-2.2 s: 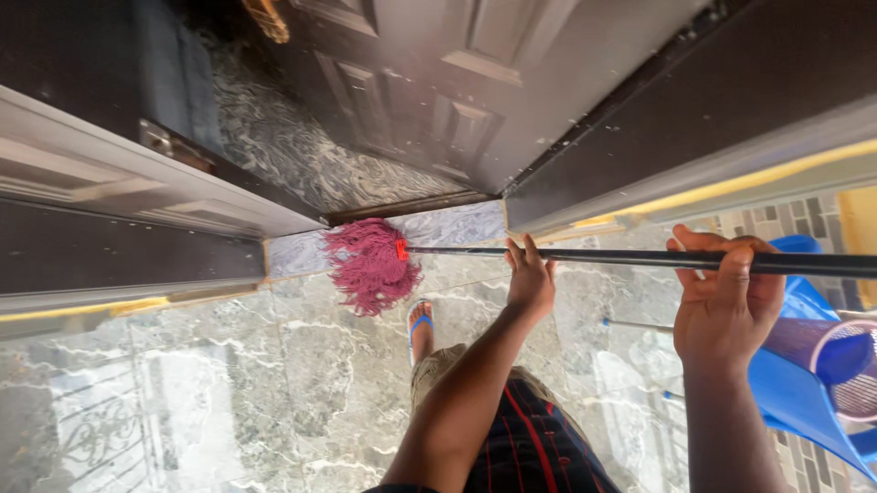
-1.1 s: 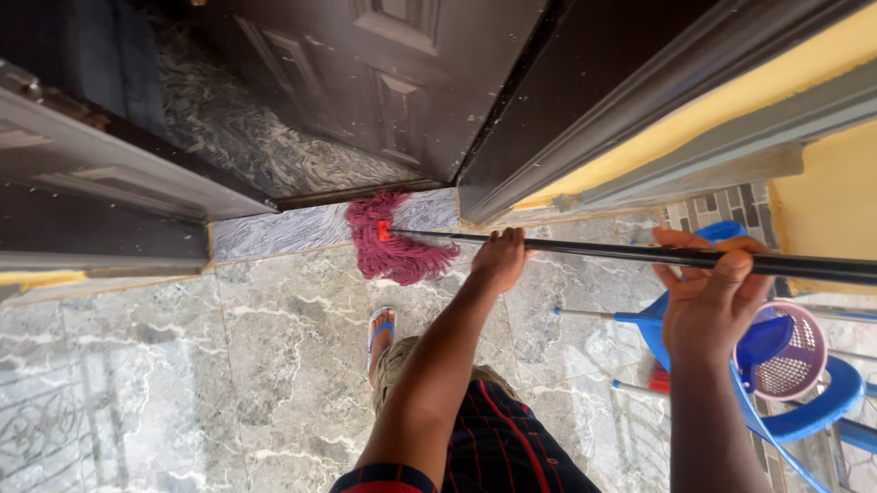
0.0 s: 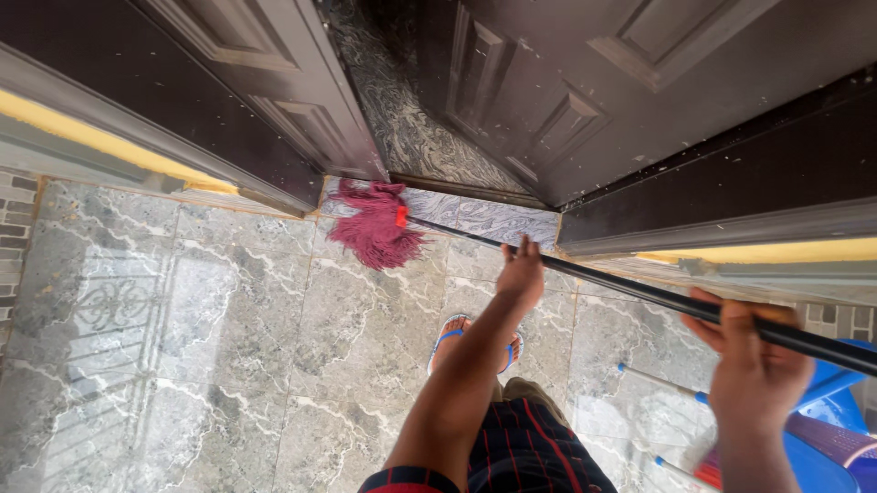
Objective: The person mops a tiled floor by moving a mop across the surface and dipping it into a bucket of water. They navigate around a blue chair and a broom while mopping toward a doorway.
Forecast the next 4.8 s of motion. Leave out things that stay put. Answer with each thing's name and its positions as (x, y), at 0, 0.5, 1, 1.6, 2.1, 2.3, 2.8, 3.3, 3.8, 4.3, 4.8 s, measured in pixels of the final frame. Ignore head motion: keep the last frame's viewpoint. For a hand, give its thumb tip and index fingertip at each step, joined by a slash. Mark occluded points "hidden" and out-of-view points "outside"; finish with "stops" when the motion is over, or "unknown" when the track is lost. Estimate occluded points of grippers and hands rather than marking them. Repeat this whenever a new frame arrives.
maroon string mop with black handle: (491, 242) (419, 242) (470, 272) (577, 321) (510, 338) (556, 345) (643, 355) (494, 313) (404, 291) (525, 334) (701, 383)
left hand: (531, 269)/(532, 244) (461, 262)/(462, 245) (504, 300)/(507, 282) (610, 342)/(610, 319) (532, 356)/(522, 337) (562, 363)/(561, 340) (666, 379)/(660, 364) (523, 332)/(518, 310) (445, 318)/(445, 289) (550, 370)/(569, 336) (743, 422)/(754, 402)
right hand: (733, 302)/(727, 303) (600, 295)/(593, 292) (682, 351)/(677, 353) outside (715, 440)/(713, 433) (812, 474)/(795, 466) outside (692, 403)/(676, 396) (521, 354)/(512, 345) (714, 430)/(699, 420) outside

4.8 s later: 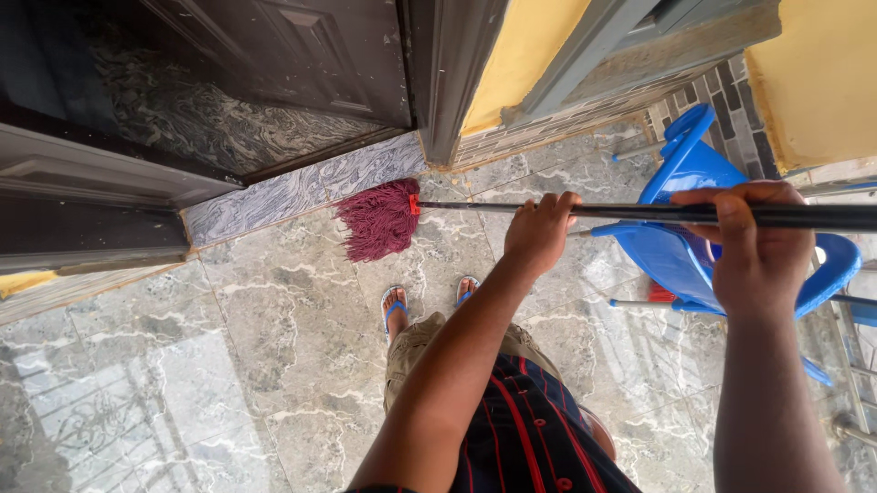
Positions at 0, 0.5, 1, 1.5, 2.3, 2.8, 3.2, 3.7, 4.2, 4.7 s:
maroon string mop with black handle: (507, 208) (480, 226) (443, 275) (467, 297) (281, 374) (376, 316) (327, 359) (352, 409) (455, 416) (389, 458)
left hand: (574, 222)/(574, 201) (532, 222)/(528, 209) (490, 273)/(493, 253) (521, 288)/(526, 271) (347, 369)/(347, 337) (436, 308)/(447, 278) (380, 341)/(386, 311) (409, 386)/(412, 358) (523, 395)/(517, 374) (456, 433)/(452, 414)
right hand: (730, 193)/(729, 199) (651, 182)/(652, 182) (598, 233)/(598, 236) (650, 266)/(649, 267) (397, 354)/(398, 352) (548, 292)/(539, 304) (468, 317)/(455, 330) (495, 391)/(481, 400) (650, 428)/(629, 441) (549, 464)/(531, 474)

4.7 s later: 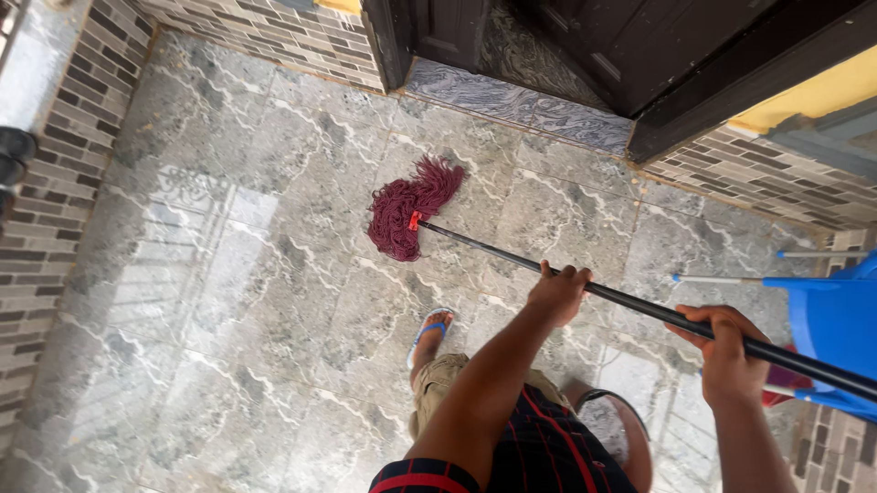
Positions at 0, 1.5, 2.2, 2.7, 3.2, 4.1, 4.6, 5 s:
maroon string mop with black handle: (530, 266) (553, 303) (421, 264) (519, 304) (515, 316) (439, 277) (544, 309) (546, 280)
left hand: (582, 292)/(585, 278) (606, 348)/(610, 333) (457, 299)/(463, 288) (561, 348)/(568, 334) (558, 356)/(566, 339) (461, 307)/(476, 292) (568, 345)/(582, 331) (567, 316)/(583, 302)
right hand: (717, 319)/(692, 318) (753, 418)/(727, 410) (538, 325)/(523, 320) (690, 409)/(669, 401) (700, 419)/(683, 407) (555, 347)/(541, 336) (690, 437)/(671, 419) (687, 382)/(661, 369)

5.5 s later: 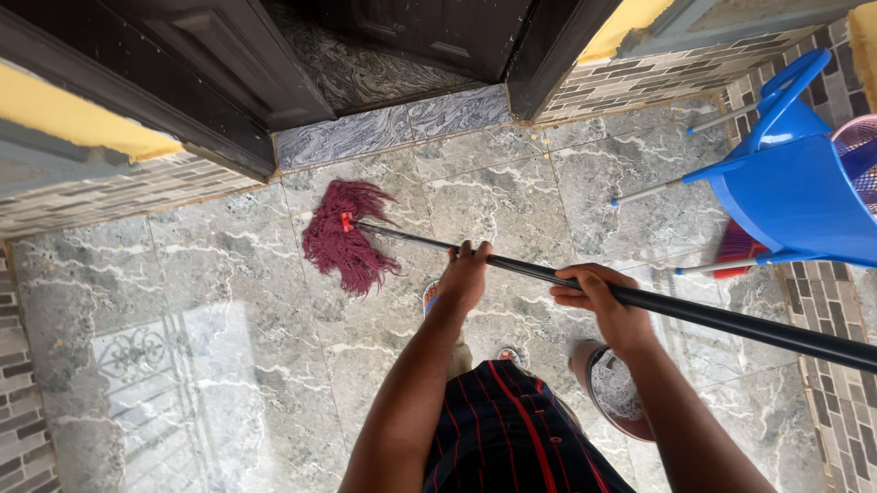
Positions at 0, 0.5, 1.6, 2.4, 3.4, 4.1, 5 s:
maroon string mop with black handle: (440, 245) (372, 229) (472, 210) (363, 256) (495, 363) (450, 370) (272, 380)
left hand: (482, 266)/(487, 250) (412, 254)/(417, 240) (533, 225)/(529, 212) (416, 262)/(413, 253) (551, 361)/(545, 346) (502, 366)/(506, 347) (334, 376)/(336, 358)
right hand: (587, 274)/(564, 275) (491, 252)/(474, 256) (667, 217)/(640, 219) (494, 240)/(479, 246) (693, 381)/(663, 381) (636, 394)/(611, 382) (399, 392)/(385, 391)

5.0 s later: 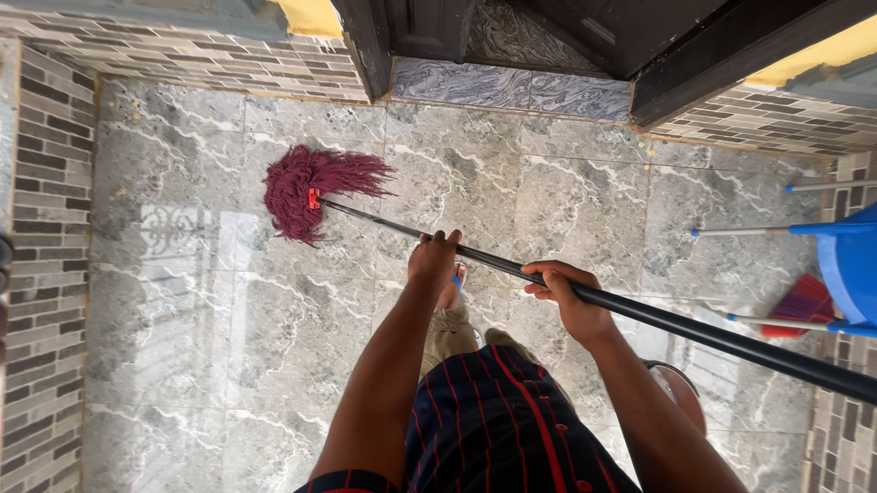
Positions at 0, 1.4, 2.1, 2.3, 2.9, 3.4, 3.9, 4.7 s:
maroon string mop with black handle: (410, 233) (410, 269) (340, 265) (400, 266) (511, 266) (464, 248) (553, 216) (576, 200)
left hand: (451, 257)/(457, 241) (458, 285)/(460, 272) (389, 283)/(395, 263) (447, 282)/(455, 264) (559, 286)/(555, 273) (487, 267)/(486, 257) (570, 245)/(571, 236) (593, 229)/(600, 223)
right hand: (553, 272)/(532, 270) (565, 285)/(540, 288) (471, 273)/(454, 275) (550, 282)/(534, 280) (697, 281)/(668, 287) (591, 256)/(575, 260) (721, 242)/(706, 241) (760, 232)/(753, 233)

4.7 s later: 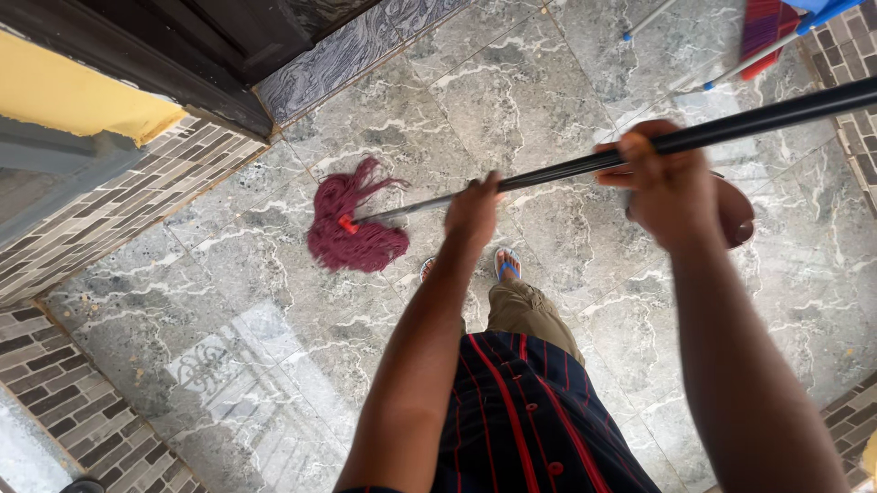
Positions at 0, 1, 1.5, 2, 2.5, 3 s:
maroon string mop with black handle: (441, 200) (532, 148) (474, 189) (491, 187) (571, 164) (430, 191)
left hand: (492, 195)/(495, 182) (567, 155)/(566, 141) (503, 192)/(501, 177) (516, 194)/(514, 178) (615, 179)/(627, 157) (473, 205)/(482, 177)
right hand: (628, 140)/(624, 140) (823, 70)/(780, 77) (656, 127)/(633, 134) (697, 153)/(669, 155) outside/(873, 172) (643, 171)/(618, 181)

